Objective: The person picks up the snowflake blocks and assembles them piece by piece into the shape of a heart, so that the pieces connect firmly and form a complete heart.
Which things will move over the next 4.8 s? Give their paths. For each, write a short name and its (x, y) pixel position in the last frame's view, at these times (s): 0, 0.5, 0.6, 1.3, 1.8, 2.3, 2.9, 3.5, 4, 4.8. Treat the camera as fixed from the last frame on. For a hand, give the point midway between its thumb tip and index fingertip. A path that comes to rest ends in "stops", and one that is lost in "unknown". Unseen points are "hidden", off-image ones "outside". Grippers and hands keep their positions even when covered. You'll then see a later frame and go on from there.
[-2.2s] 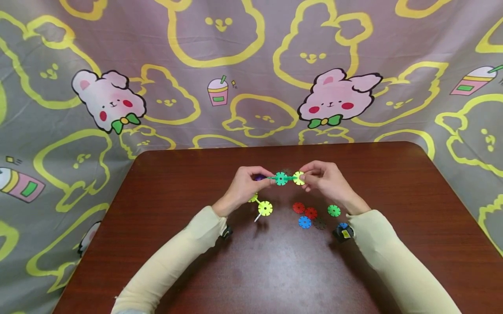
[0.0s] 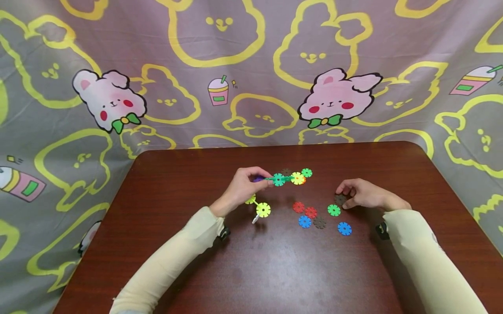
brown snowflake block: (340, 200) (340, 199) (340, 200) (342, 197) (335, 188) (327, 182) (314, 180) (311, 179) stops
right hand: (340, 201) (341, 202) (341, 202) (344, 197) (339, 189) (329, 182) (318, 179) (313, 180) (311, 182) (309, 183)

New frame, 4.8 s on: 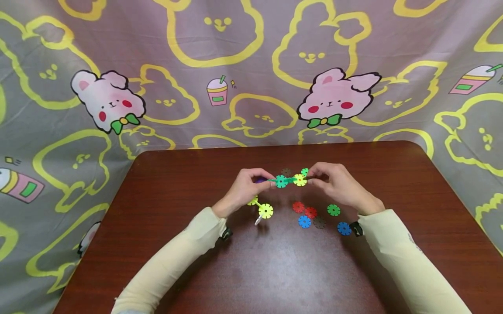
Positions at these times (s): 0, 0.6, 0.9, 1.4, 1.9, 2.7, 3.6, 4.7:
multicolored snowflake block chain: (270, 188) (268, 187) (267, 186) (267, 186) (266, 186) (266, 184) (266, 182) (262, 174)
brown snowflake block: (307, 179) (307, 178) (306, 178) (306, 177) (305, 176) (307, 174) (303, 170) (291, 150)
green snowflake block: (333, 210) (333, 210) (333, 210) (334, 210) (332, 209) (332, 209) (331, 207) (308, 197)
left hand: (276, 183) (274, 183) (273, 183) (273, 182) (272, 181) (272, 179) (270, 178) (264, 168)
right hand: (308, 183) (312, 184) (322, 188) (330, 204) (331, 210) (331, 211) (329, 211) (305, 200)

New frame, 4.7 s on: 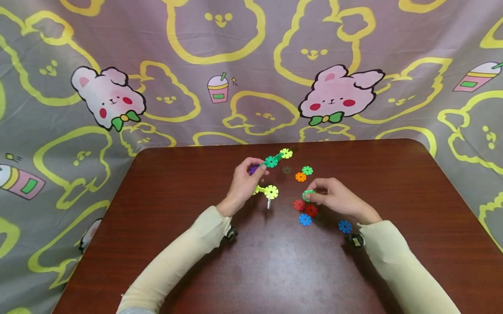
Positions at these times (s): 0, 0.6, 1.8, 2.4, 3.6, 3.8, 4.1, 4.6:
multicolored snowflake block chain: (263, 172) (266, 174) (264, 189) (264, 189) (257, 182) stops
brown snowflake block: (292, 148) (292, 150) (285, 167) (284, 168) (273, 161) stops
green snowflake block: (309, 195) (282, 195) (280, 198) (279, 198) (279, 204) stops
left hand: (265, 166) (268, 169) (268, 213) (277, 203) (271, 191) stops
right hand: (306, 199) (280, 195) (277, 198) stops

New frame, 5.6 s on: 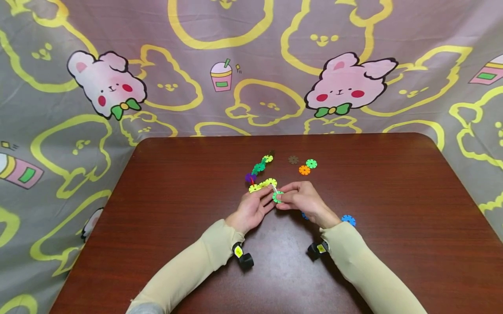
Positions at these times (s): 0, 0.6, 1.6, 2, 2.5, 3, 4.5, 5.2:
green snowflake block: (277, 197) (277, 198) (273, 205) (270, 205) (270, 205) (270, 205) (269, 206) (265, 207)
red snowflake block: hidden hidden (302, 198) (300, 197) (286, 201) (282, 203) (278, 204) (275, 207)
left hand: (272, 186) (274, 198) (273, 208) (271, 209) (270, 208) (271, 209) (271, 211) (266, 214)
right hand: (278, 194) (277, 195) (306, 196) (303, 198) (287, 200) (284, 204) (278, 207) (307, 195)

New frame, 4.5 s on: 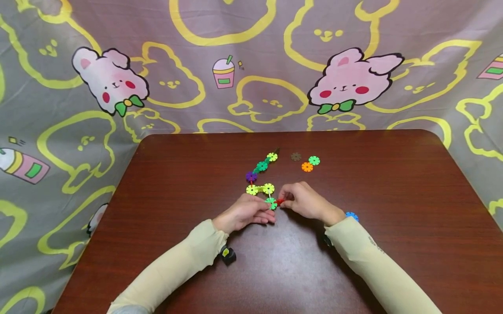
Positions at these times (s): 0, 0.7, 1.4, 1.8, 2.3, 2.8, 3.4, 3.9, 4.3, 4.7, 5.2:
red snowflake block: (317, 203) (317, 203) (315, 200) (315, 200) (305, 195) (289, 201) (285, 203) (282, 204) (281, 205) stops
left hand: (273, 208) (268, 211) (269, 212) (268, 212) (262, 211) (258, 200) (269, 199) (272, 203) stops
right hand: (280, 204) (310, 192) (316, 201) (316, 201) (306, 193) (290, 199) (287, 201) (285, 202) stops

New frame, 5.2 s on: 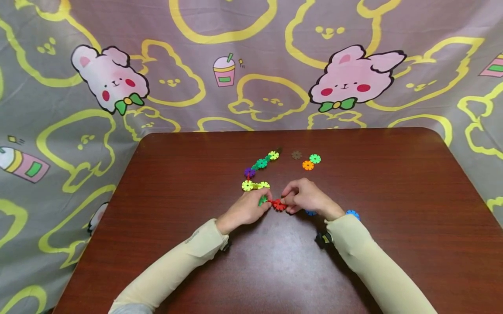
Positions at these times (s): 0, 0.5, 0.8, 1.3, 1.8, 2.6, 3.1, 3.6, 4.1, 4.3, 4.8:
blue snowflake block: (310, 213) (310, 213) (311, 209) (307, 207) (304, 206) (287, 199) (282, 200) (281, 200) (280, 200) stops
right hand: (283, 201) (302, 195) (306, 205) (307, 209) (304, 208) (288, 199) (283, 199) stops

